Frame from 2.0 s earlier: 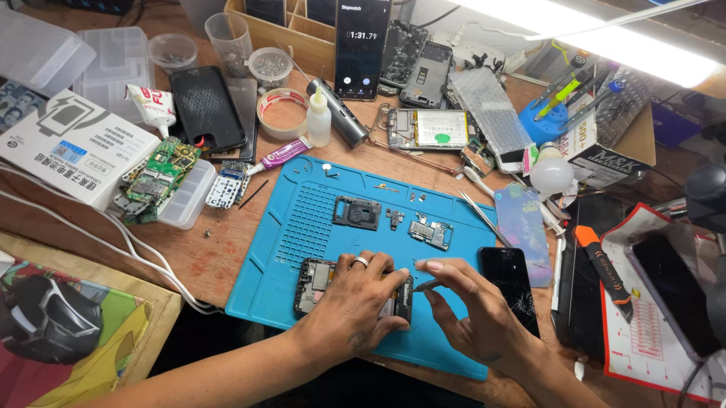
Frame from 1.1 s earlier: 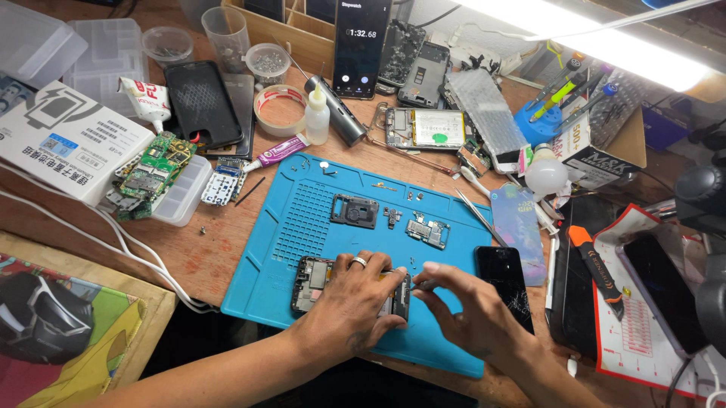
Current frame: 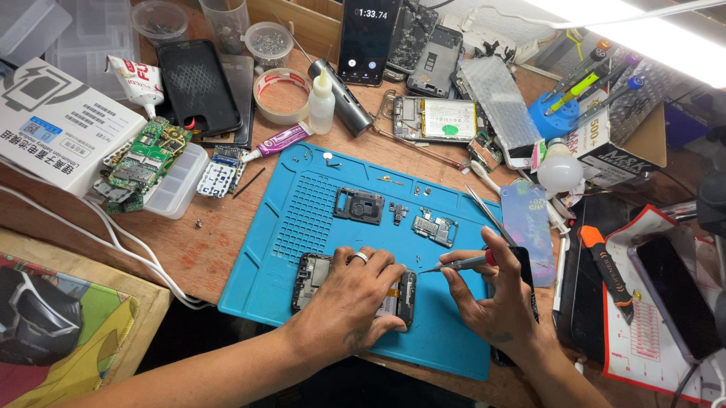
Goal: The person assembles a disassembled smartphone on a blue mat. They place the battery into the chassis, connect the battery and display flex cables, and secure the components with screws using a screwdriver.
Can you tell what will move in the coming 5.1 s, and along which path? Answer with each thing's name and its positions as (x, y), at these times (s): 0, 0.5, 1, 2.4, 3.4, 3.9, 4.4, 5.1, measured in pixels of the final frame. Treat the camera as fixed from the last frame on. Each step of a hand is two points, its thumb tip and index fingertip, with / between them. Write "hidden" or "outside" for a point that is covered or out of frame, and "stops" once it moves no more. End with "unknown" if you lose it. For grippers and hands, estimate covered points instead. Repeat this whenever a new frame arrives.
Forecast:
precision screwdriver with red cap: (462, 264) (460, 266) (451, 265) (433, 264) (431, 272) stops
right hand: (447, 276)/(483, 231) (445, 280)/(487, 237) (438, 277)/(476, 235) (429, 278)/(437, 241) (422, 281)/(429, 244) (413, 280)/(420, 248) (428, 279)/(436, 244) (417, 284)/(427, 252)

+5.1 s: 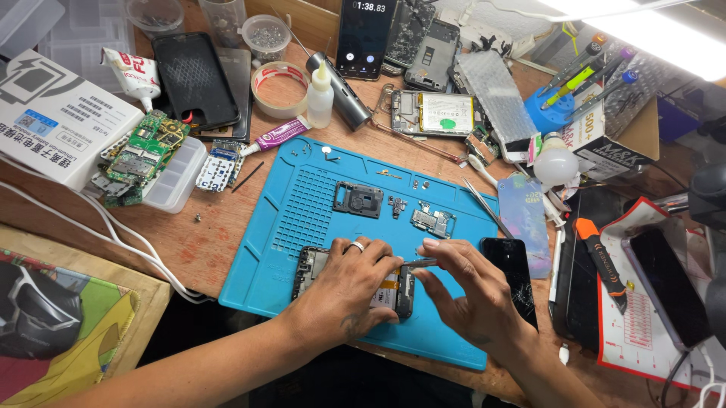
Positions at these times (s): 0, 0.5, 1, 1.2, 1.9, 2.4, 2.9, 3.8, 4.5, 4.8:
precision screwdriver with red cap: (425, 262) (425, 263) (446, 260) (459, 248) stops
right hand: (417, 276)/(427, 243) (415, 278)/(423, 244) (428, 271)/(461, 234) (444, 258)/(477, 214) (441, 259)/(473, 214) (442, 260)/(474, 217) (441, 262)/(470, 218) (440, 264)/(470, 220) (439, 265)/(473, 219) (444, 261)/(475, 217)

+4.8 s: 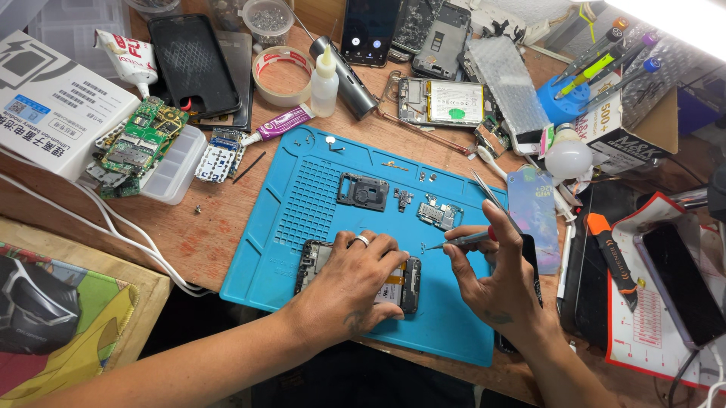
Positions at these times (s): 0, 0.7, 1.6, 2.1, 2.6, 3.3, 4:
precision screwdriver with red cap: (464, 240) (461, 243) (427, 261) (430, 253) (420, 263) (482, 244) (481, 251)
left hand: (400, 324)/(403, 259) (398, 324)/(403, 260) (400, 324)/(401, 259) (400, 325)/(401, 259) (402, 324)/(403, 257) (401, 324)/(402, 258) (403, 319)/(425, 258)
right hand: (450, 253)/(484, 209) (446, 257)/(480, 210) (432, 267)/(421, 253) (431, 259)/(431, 248) (426, 269)/(421, 258) (464, 243)/(459, 234) (456, 256)/(479, 230)

